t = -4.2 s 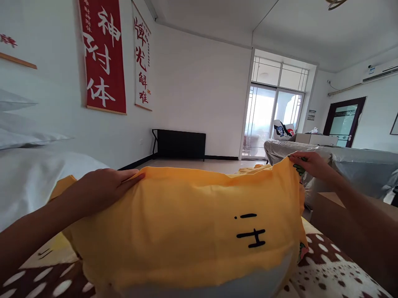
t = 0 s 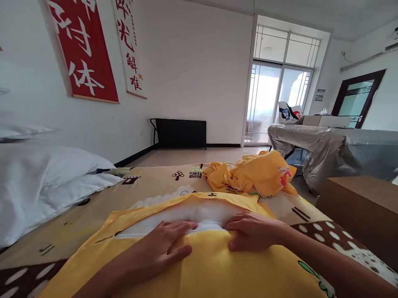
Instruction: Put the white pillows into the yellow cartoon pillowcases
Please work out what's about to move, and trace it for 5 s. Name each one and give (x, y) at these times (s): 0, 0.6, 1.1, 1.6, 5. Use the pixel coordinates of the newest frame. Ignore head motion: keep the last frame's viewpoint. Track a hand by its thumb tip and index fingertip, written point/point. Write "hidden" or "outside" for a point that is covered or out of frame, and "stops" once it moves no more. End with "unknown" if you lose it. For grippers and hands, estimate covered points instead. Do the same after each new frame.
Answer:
yellow cartoon pillowcase: (199, 261) (198, 275) (202, 263) (203, 256) (178, 226)
white pillow: (196, 217) (199, 217) (200, 195) (205, 213) hidden
left hand: (192, 245)/(197, 230) (159, 232)/(138, 250) (161, 200)/(132, 215) (178, 208)/(179, 211) (254, 228)/(253, 229)
right hand: (226, 251)/(225, 240) (244, 223)/(254, 228) (236, 192)/(243, 197) (238, 200)/(233, 201) (259, 205)/(251, 204)

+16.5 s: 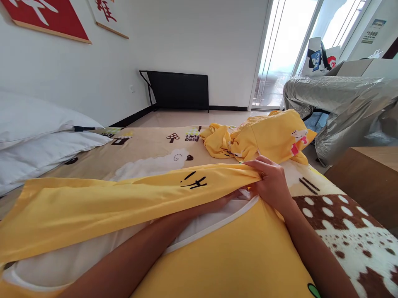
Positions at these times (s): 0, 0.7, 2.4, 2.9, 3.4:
yellow cartoon pillowcase: (205, 248) (204, 251) (202, 257) (203, 253) (207, 252)
right hand: (255, 178)/(240, 168) (255, 181)/(243, 178) (251, 183)/(240, 173) (250, 183)/(239, 178) (249, 183)/(239, 177)

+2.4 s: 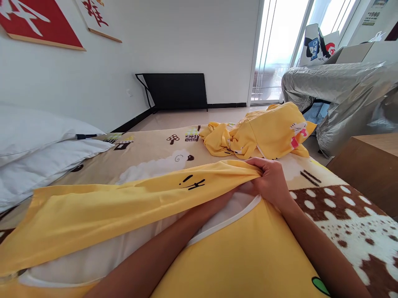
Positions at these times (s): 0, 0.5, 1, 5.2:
yellow cartoon pillowcase: (205, 252) (207, 249) (209, 248) (214, 251)
white pillow: (103, 257) (102, 258) hidden (87, 264)
left hand: (240, 176)/(240, 167) (234, 179)/(231, 174) unknown
right hand: (250, 179)/(238, 170) (248, 180)/(238, 175) (247, 179)/(237, 174) (252, 161)/(255, 168)

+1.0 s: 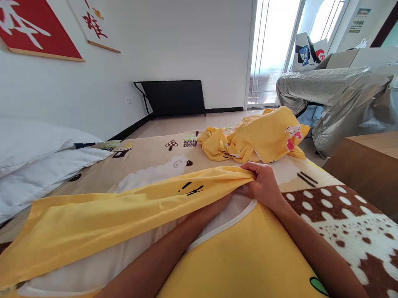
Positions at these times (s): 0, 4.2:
right hand: (244, 183)/(235, 178) (249, 165)/(253, 172)

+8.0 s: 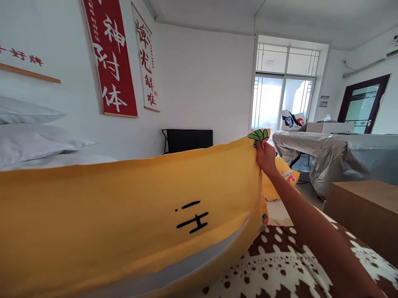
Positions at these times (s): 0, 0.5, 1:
yellow cartoon pillowcase: (155, 215) (181, 215) (182, 200)
white pillow: (174, 272) (223, 252) (235, 240)
right hand: (257, 140)/(262, 152) (259, 149)/(260, 161) (271, 158)/(267, 160)

